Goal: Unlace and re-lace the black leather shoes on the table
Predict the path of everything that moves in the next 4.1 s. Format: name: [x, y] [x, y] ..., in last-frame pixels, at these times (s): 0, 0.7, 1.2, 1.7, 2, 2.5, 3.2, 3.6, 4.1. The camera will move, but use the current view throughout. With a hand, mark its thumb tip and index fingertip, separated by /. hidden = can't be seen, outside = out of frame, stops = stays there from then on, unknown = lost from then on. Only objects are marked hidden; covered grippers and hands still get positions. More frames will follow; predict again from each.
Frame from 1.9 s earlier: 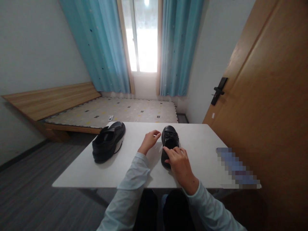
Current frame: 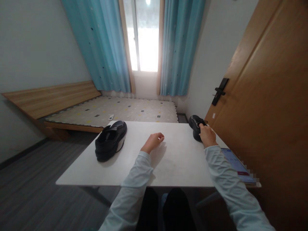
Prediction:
black leather shoe: [197, 128] [199, 128] [204, 130] stops
black leather shoe: [110, 140] [110, 140] [115, 135] [115, 137] [115, 137] [150, 133] [170, 148] [172, 148] [172, 154]
left hand: [163, 138]/[164, 138] [153, 135]/[154, 133] [120, 142]/[120, 134] [115, 144]/[113, 140] [116, 137]/[116, 135] [155, 141]/[155, 139] [175, 160]/[178, 158] [181, 164]/[181, 157] [145, 148]/[144, 146]
right hand: [201, 132]/[200, 127] [202, 132]/[201, 127] [180, 139]/[177, 135] [173, 149]/[170, 148] [172, 150]/[168, 150] [173, 146]/[170, 144] [174, 142]/[175, 137] stops

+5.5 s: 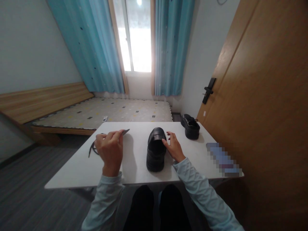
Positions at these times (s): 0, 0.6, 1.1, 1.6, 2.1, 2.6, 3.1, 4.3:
black leather shoe: [156, 149] [156, 149] [156, 149] [156, 149] [156, 149] [148, 158] [157, 143] [156, 144]
gray insole: [116, 134] [160, 145] [160, 148] [162, 156] [162, 160] [161, 164] [158, 160] [160, 160]
left hand: [122, 134]/[122, 131] [163, 161]/[169, 156] [171, 174]/[173, 168] [158, 133]/[160, 129] [153, 130]/[158, 126] [153, 134]/[158, 132] [154, 139]/[160, 139] [155, 141]/[155, 143]
right hand: [163, 139]/[165, 133] [163, 142]/[167, 127] [164, 142]/[162, 134] [163, 142]/[163, 136] [161, 145]/[160, 138] [161, 145]/[164, 131] [161, 144]/[160, 134] [161, 135]/[162, 137]

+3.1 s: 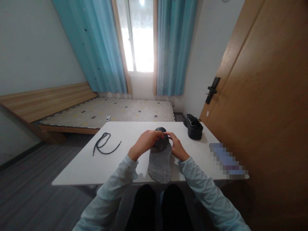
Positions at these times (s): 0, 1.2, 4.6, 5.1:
black leather shoe: [160, 142] [159, 144] [156, 152] [156, 152]
left hand: [157, 138]/[163, 139] [158, 140]/[158, 143] [165, 144]/[168, 140] [165, 143]/[167, 139]
right hand: [164, 144]/[163, 134] [164, 135]/[165, 137] [162, 138]/[162, 139] [162, 138]/[162, 140]

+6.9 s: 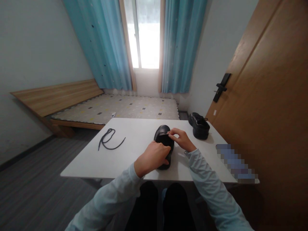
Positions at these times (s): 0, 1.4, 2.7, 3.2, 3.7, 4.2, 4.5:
black shoelace: [108, 139] [108, 139] [107, 138] [118, 136] [128, 136] stops
left hand: [167, 162]/[166, 155] [169, 164]/[167, 156] [127, 140]/[127, 140] [147, 131]/[148, 131] [157, 127]/[157, 127] [156, 130]/[156, 130] [156, 131]/[156, 132]
right hand: [169, 135]/[169, 137] [170, 135]/[169, 135] [171, 136]/[169, 136] [168, 136]/[165, 136] [164, 129]/[163, 127] [163, 137]/[156, 131] [163, 137]/[158, 134]

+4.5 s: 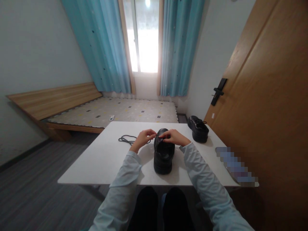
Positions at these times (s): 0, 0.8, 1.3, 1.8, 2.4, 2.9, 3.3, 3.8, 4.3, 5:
black shoelace: [128, 139] [128, 139] [129, 139] [130, 139] [135, 140] [137, 140] stops
left hand: [156, 135]/[156, 136] [157, 137]/[156, 136] [157, 135]/[156, 136] [159, 134]/[157, 135] [162, 134]/[163, 134] [162, 133]/[162, 134] [164, 132]/[164, 132] [170, 135]/[169, 135] stops
right hand: [163, 141]/[159, 138] [163, 136]/[160, 135] [161, 137]/[158, 136] [161, 135]/[160, 137] [166, 130]/[166, 132] [169, 131]/[169, 130] [172, 134]/[172, 133] [174, 136]/[174, 135] [173, 135]/[174, 135] [172, 138]/[173, 137]

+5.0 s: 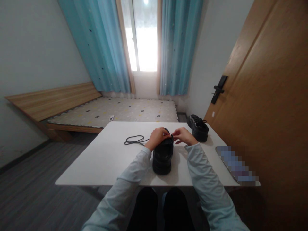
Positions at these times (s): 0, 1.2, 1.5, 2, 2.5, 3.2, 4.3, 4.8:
black shoelace: [136, 140] [136, 140] [136, 140] [147, 145] [149, 136] [148, 129] [156, 129] [158, 127]
left hand: [171, 136]/[169, 136] [170, 135]/[173, 132] [165, 130]/[167, 130] [157, 137]/[154, 138] [150, 132]/[149, 130] [144, 125]/[146, 122] [158, 130]/[157, 128] [156, 130]/[156, 129]
right hand: [171, 138]/[172, 137] [170, 137]/[173, 137] [172, 137]/[175, 137] [177, 134]/[180, 134] [186, 123]/[190, 124] [216, 117]/[215, 117] [160, 131]/[159, 133] [165, 129]/[165, 130]

